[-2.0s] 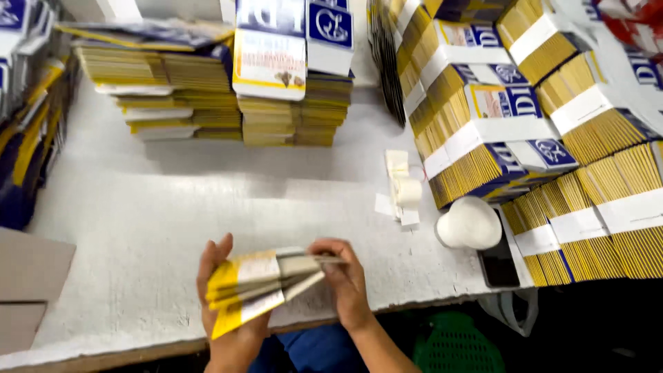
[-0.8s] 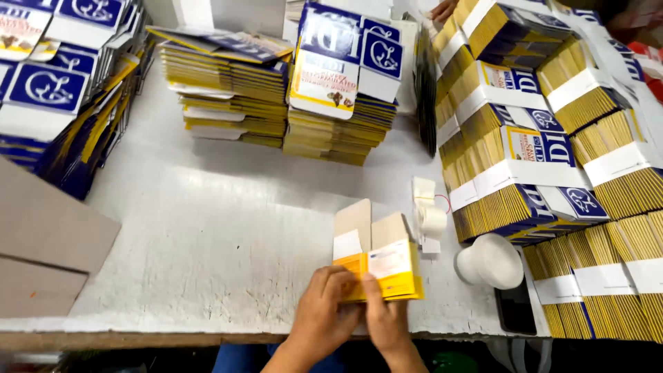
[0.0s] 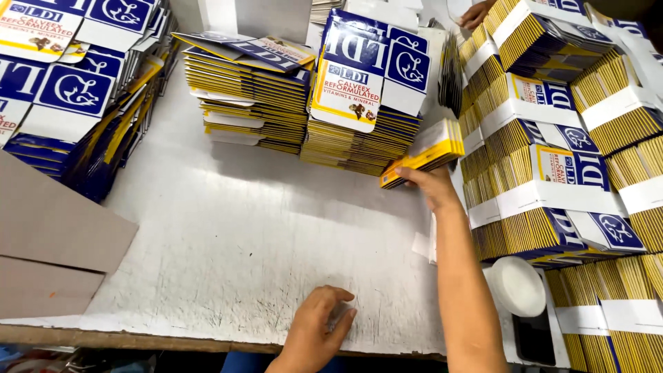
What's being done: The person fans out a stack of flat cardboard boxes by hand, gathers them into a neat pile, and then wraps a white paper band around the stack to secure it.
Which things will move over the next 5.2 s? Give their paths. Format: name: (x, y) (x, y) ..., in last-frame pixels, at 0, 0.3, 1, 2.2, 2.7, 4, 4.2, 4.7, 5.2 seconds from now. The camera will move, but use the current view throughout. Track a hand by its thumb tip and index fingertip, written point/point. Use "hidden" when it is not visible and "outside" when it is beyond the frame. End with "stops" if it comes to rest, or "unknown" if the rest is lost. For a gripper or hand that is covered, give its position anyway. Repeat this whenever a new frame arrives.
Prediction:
thick stack of flat LDI boxes: hidden hidden (44, 27) outside (23, 71) (236, 57) (327, 232) (358, 234) (360, 247)
left hand: (352, 314)/(350, 299) (350, 317)/(347, 300) (242, 188)/(238, 181) (219, 171)/(222, 166) (220, 171)/(218, 166) (182, 188)/(194, 186) (214, 225)/(214, 176) (355, 271)/(308, 188) (351, 270)/(309, 210)
right hand: (401, 171)/(407, 156) (421, 186)/(431, 171) (253, 222)/(246, 202) outside (91, 73)/(125, 71) (325, 167)/(344, 118) (348, 256)/(332, 224) (410, 230)/(386, 221) (398, 242)/(387, 248)

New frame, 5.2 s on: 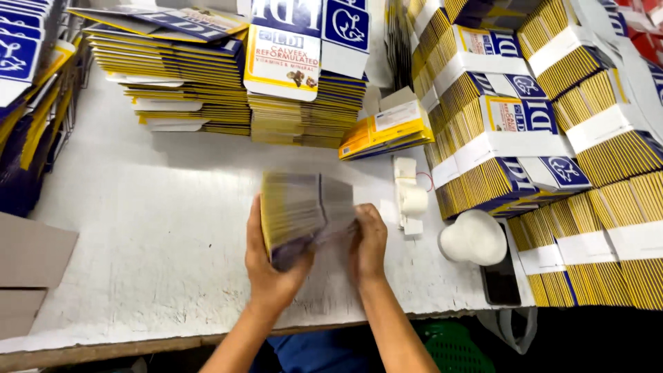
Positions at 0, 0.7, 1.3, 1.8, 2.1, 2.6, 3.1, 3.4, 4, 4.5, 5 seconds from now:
thick stack of flat LDI boxes: (306, 216) (352, 211) stops
left hand: (311, 243)/(257, 189) (342, 213)/(316, 194) (341, 221)/(336, 191) (330, 216)/(332, 177) (332, 212)/(332, 176) (335, 219)/(324, 179) (345, 218)/(334, 195) (352, 219)/(342, 189) (358, 221)/(343, 190) (357, 232)/(327, 186) (354, 228)/(328, 195)
right hand: (360, 209)/(351, 217) (365, 203)/(353, 178) (362, 204)/(350, 181) (374, 208)/(359, 182) (369, 205)/(357, 180) (373, 207)/(357, 193) (368, 200)/(349, 183) (372, 197)/(348, 187) (373, 192)/(349, 193) (378, 200)/(358, 199) (377, 199)/(355, 198)

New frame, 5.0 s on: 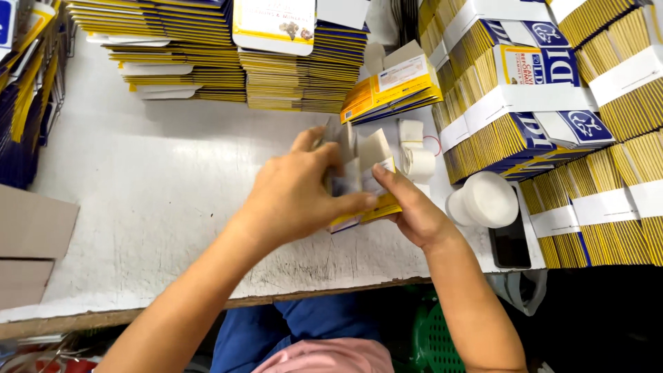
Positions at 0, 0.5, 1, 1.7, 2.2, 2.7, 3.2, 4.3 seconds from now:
thick stack of flat LDI boxes: (357, 180) (337, 185) (327, 188) (322, 190) (315, 186) (315, 189) (313, 181) (187, 198)
left hand: (361, 200)/(332, 164) (337, 209)/(326, 151) (327, 214)/(318, 175) (321, 195)/(315, 167) (324, 193)/(313, 161) (295, 178)/(306, 138) (330, 230)/(276, 130) (186, 221)/(160, 199)
right hand: (385, 168)/(362, 168) (344, 174)/(334, 146) (335, 175)/(325, 143) (331, 172)/(316, 149) (331, 166)/(317, 147) (332, 167)/(315, 145) (341, 176)/(323, 147) (360, 192)/(336, 160)

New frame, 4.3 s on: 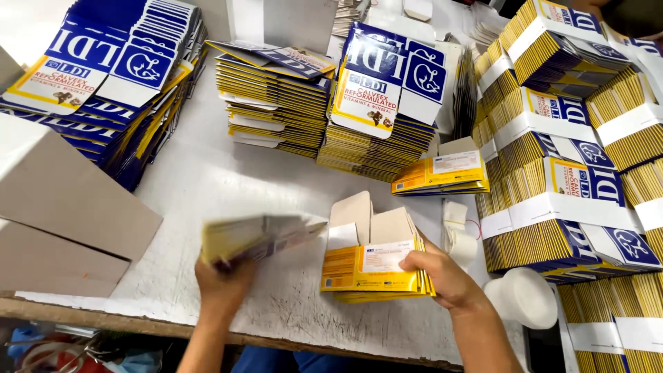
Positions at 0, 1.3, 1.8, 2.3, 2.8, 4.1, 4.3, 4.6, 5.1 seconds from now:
small stack of flat yellow and blue boxes: (442, 171) (442, 171) (442, 171) (457, 193) (387, 245) (394, 249) (400, 250) (397, 250) (405, 252)
thick stack of flat LDI boxes: (259, 238) (268, 59) (281, 57) stops
left hand: (247, 256)/(233, 233) (248, 28)/(232, 54) (350, 270)/(379, 231) (337, 246)/(327, 240) (378, 291)/(379, 217) (384, 255)/(370, 200) (409, 256)/(386, 237) (413, 260)/(390, 229) (394, 241)/(400, 216)
right hand: (407, 266)/(387, 231) (401, 281)/(382, 262) (417, 236)/(407, 216) (475, 201)/(496, 193) (407, 267)/(403, 219) (424, 239)/(403, 225) (417, 236)/(397, 223) (412, 234)/(391, 223) (426, 237)/(398, 231)

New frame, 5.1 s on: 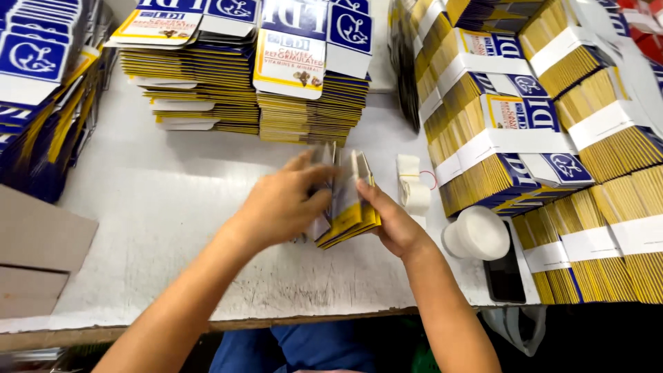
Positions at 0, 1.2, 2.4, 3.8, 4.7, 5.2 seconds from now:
small stack of flat yellow and blue boxes: (346, 203) (319, 202) (309, 202) (334, 225) (339, 214) (368, 210)
left hand: (327, 193)/(332, 168) (322, 192)/(310, 158) (302, 194)/(310, 150) (95, 70)/(24, 32) outside (305, 297)/(333, 325)
right hand: (362, 184)/(341, 186) (329, 181)/(314, 176) (342, 193)/(308, 179) (331, 237)/(345, 218) (334, 235)/(344, 217) (360, 237)/(368, 226)

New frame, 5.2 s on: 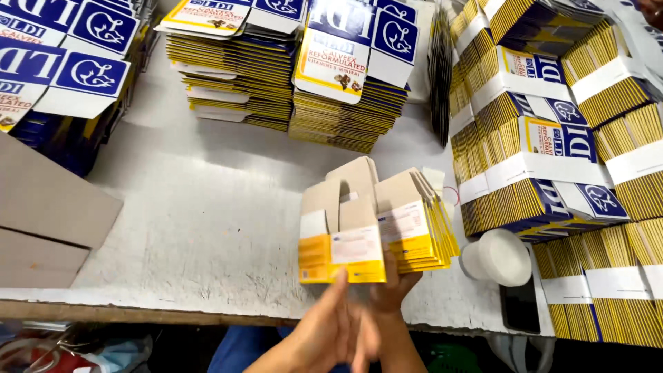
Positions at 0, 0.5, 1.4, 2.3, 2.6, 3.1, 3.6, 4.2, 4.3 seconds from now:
small stack of flat yellow and blue boxes: (399, 223) (342, 217) (274, 246) (255, 229) (287, 221) outside (240, 21) (269, 13) (269, 13)
left hand: (331, 300)/(355, 332) (319, 260)/(272, 195) (260, 279)/(204, 216) (254, 249)/(237, 227) (223, 221)/(209, 194) outside outside (326, 119)/(347, 19) (322, 132)/(364, 49)
right hand: (388, 248)/(397, 238) (333, 244)/(337, 226) (339, 260)/(328, 241) (303, 244)/(306, 213) (335, 223)/(333, 207) (303, 218)/(290, 219) (287, 216)/(281, 216) stops

